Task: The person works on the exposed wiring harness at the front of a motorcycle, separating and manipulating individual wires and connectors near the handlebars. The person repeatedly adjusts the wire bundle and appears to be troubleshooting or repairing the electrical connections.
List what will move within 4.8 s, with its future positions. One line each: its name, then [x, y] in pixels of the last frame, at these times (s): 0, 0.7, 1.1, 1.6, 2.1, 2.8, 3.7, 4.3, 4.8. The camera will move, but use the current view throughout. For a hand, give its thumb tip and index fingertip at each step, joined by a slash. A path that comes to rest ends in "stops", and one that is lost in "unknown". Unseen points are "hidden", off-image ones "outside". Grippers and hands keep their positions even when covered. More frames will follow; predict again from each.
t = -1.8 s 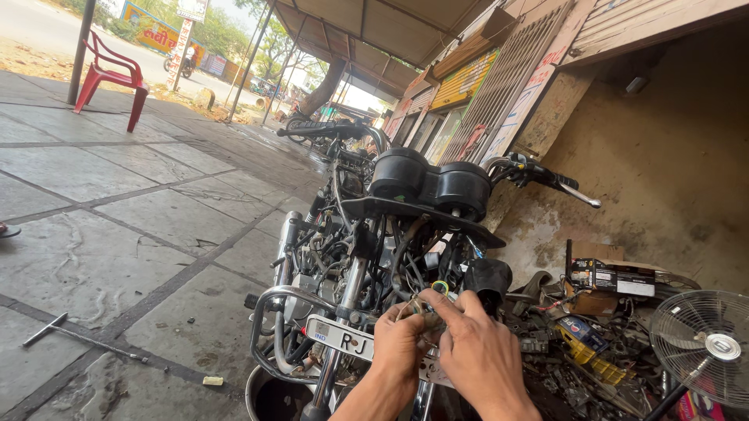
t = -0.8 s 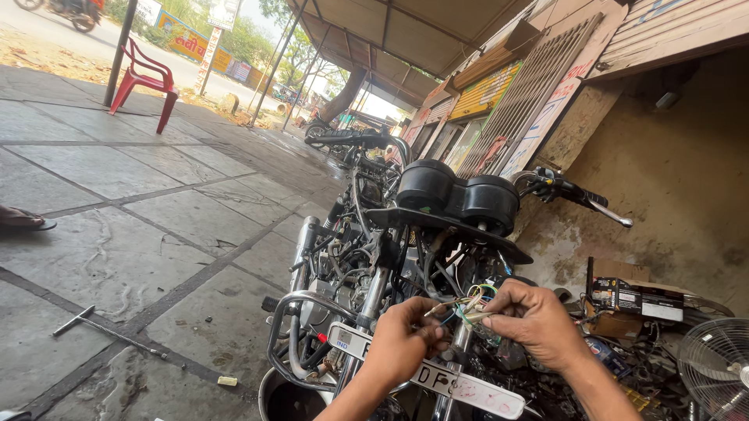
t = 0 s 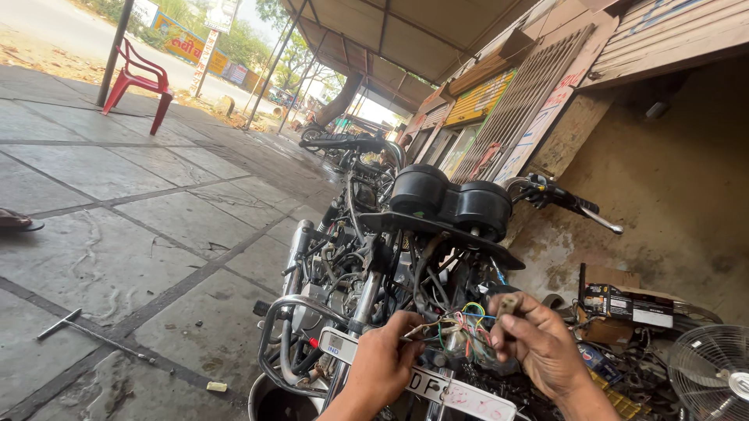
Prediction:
multicolored wire bundle with connectors: [468, 326] [461, 330] [463, 328] [457, 329] [454, 350] stops
left hand: [417, 342]/[417, 323] [429, 368]/[438, 349] [427, 318]/[430, 305] [410, 294]/[413, 293] [416, 334]/[422, 333] [408, 352]/[413, 349] [419, 359]/[429, 342] [433, 364]/[435, 359] [439, 367]/[439, 361]
right hand: [507, 317]/[502, 312] [515, 320]/[508, 307] [513, 319]/[500, 307] [509, 319]/[498, 310] [492, 369]/[476, 360] [500, 379]/[476, 363] [469, 375]/[457, 368] stops

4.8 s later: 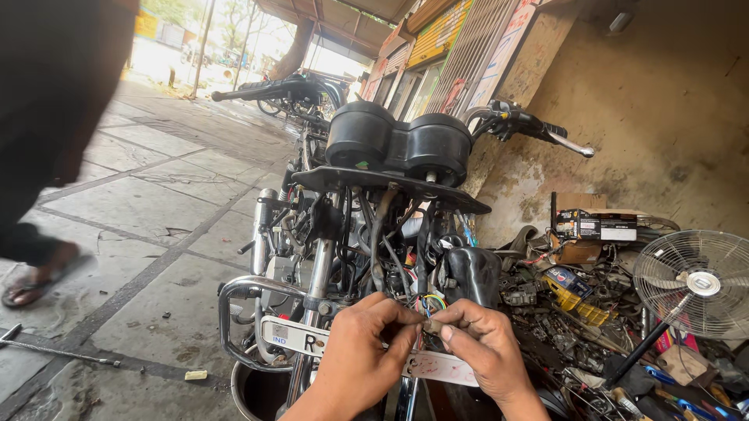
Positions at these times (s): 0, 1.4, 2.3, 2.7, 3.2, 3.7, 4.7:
multicolored wire bundle with connectors: [428, 312] [422, 307] [407, 305] [402, 301] [402, 301] [402, 294] [393, 289]
left hand: [413, 329]/[412, 322] [366, 281]/[366, 268] [370, 274]/[374, 271] [358, 267]/[368, 267] [349, 261]/[353, 260] [340, 255]/[345, 254] [331, 253]/[338, 253]
right hand: [446, 332]/[434, 326] [459, 310]/[443, 294] [450, 312]/[433, 292] [444, 307]/[427, 288] [501, 322]/[489, 308] [431, 337]/[435, 311] [436, 288]/[435, 276]

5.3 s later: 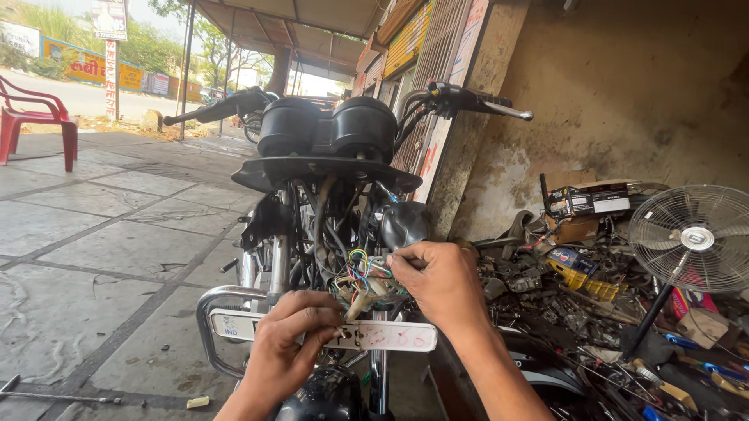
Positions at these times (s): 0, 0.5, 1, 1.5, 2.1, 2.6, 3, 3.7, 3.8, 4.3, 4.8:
multicolored wire bundle with connectors: [363, 282] [367, 272] [372, 276] [345, 239] [361, 255] [362, 274] stops
left hand: [332, 327]/[334, 319] [304, 273]/[312, 267] [307, 253]/[312, 251] [326, 317]/[334, 312] [348, 288]/[351, 280] [342, 311]/[354, 298] [351, 298]/[358, 290] [351, 295]/[353, 289] [349, 297]/[353, 291] [349, 315]/[359, 288] [351, 311]/[363, 283]
right hand: [393, 258]/[397, 253] [400, 258]/[397, 256] [399, 317]/[407, 288] [351, 247]/[359, 238] [377, 285]/[371, 258] [387, 292]/[388, 272] [387, 295]/[383, 283] [387, 299]/[383, 284] [388, 300]/[383, 285] [381, 299]/[378, 284] [388, 298]/[381, 284]

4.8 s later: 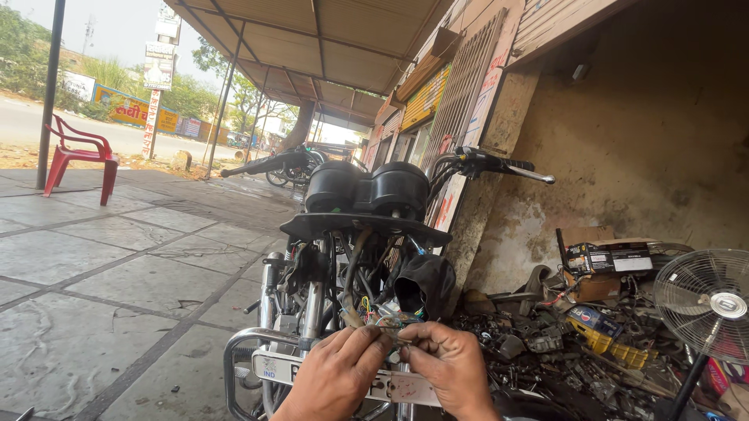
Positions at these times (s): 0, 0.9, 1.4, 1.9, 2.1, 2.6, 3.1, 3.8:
left hand: [373, 362]/[386, 333] [373, 363]/[385, 341] [376, 344]/[364, 334] [370, 362]/[369, 357] [368, 375]/[363, 366] [371, 337]/[358, 326] [370, 345]/[360, 333] [375, 342]/[373, 338]

